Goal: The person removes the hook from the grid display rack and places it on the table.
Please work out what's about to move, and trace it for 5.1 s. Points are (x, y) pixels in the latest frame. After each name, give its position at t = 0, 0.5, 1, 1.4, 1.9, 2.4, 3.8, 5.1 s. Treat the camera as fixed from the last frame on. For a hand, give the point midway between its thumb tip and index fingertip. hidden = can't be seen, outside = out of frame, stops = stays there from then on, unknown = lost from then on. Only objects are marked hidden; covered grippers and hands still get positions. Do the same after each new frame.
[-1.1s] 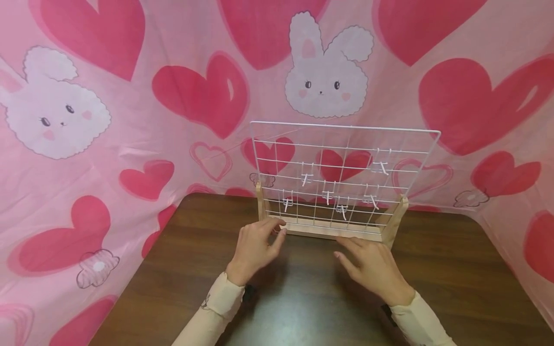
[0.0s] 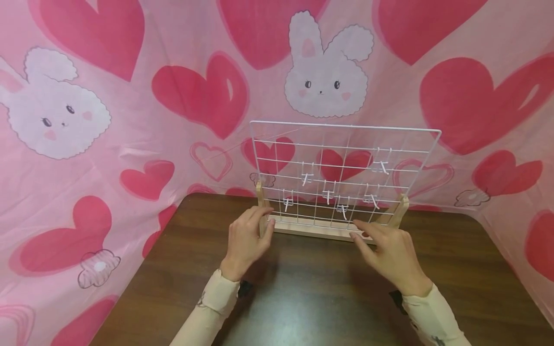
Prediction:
left hand: (273, 216) (264, 210) (261, 207) (258, 205) (254, 198) (256, 193) (257, 183) (259, 183)
right hand: (355, 231) (360, 225) (370, 217) (378, 207) (385, 197) (395, 185) (392, 171) (385, 171)

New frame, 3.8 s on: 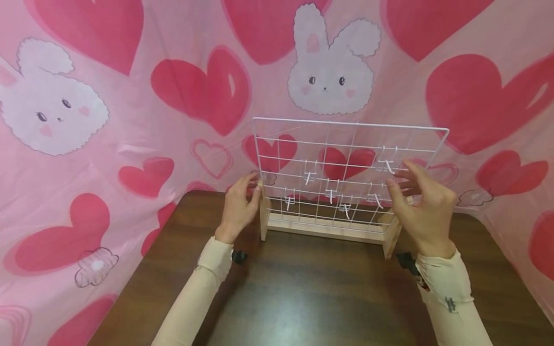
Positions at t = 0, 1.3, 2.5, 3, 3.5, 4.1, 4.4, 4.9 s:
white wire hook: (387, 161) (387, 161) (386, 160) (389, 155) (392, 149) (401, 159) (399, 168) (395, 180)
right hand: (398, 171) (391, 170) (392, 164) (394, 159) (399, 154) (408, 167) (407, 174) (402, 188)

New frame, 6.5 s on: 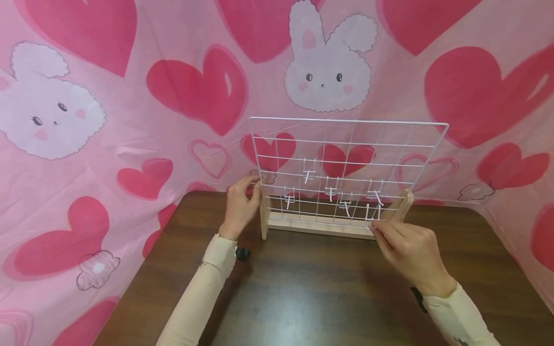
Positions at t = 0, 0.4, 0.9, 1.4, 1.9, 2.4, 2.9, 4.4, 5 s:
white wire hook: (372, 219) (372, 223) (375, 229) (376, 234) (376, 240) (377, 245) (377, 252) (362, 259) (362, 260)
right hand: (376, 230) (375, 232) (378, 238) (381, 240) (380, 245) (382, 252) (382, 259) (369, 264) (369, 264)

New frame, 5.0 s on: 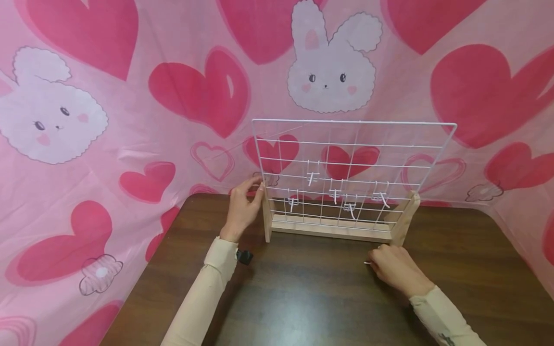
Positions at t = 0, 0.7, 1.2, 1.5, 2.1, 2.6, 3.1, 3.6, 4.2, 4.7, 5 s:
right hand: (375, 267) (371, 269) (366, 264) (363, 262) (351, 251) (348, 245) (344, 235) (339, 224) (334, 212) (329, 207) (325, 204)

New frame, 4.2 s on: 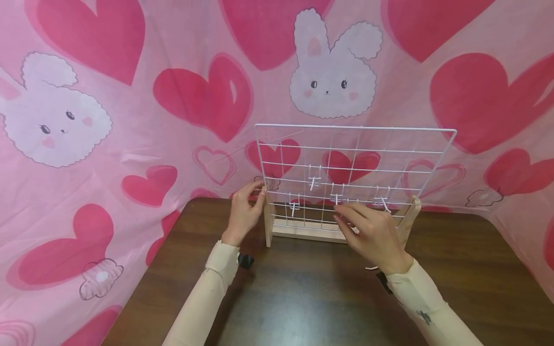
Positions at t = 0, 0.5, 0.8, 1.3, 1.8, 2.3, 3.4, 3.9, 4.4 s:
right hand: (336, 216) (331, 211) (326, 208) (322, 201) (321, 196) (316, 193) (312, 190) stops

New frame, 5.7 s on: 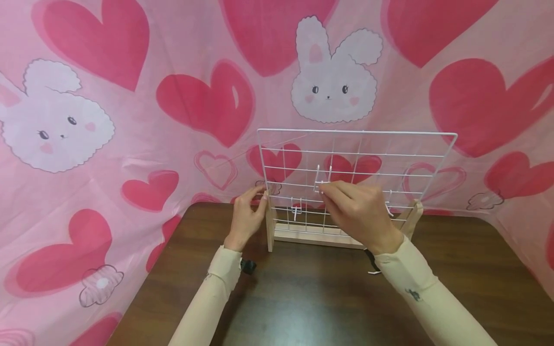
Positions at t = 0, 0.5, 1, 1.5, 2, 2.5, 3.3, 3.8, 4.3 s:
white wire hook: (323, 182) (324, 195) (326, 208) (326, 220) (334, 233) (342, 238) (348, 246) (350, 252) (353, 255)
right hand: (319, 194) (321, 208) (325, 221) (326, 231) (333, 244) (341, 250) (350, 257) (354, 265) (357, 269)

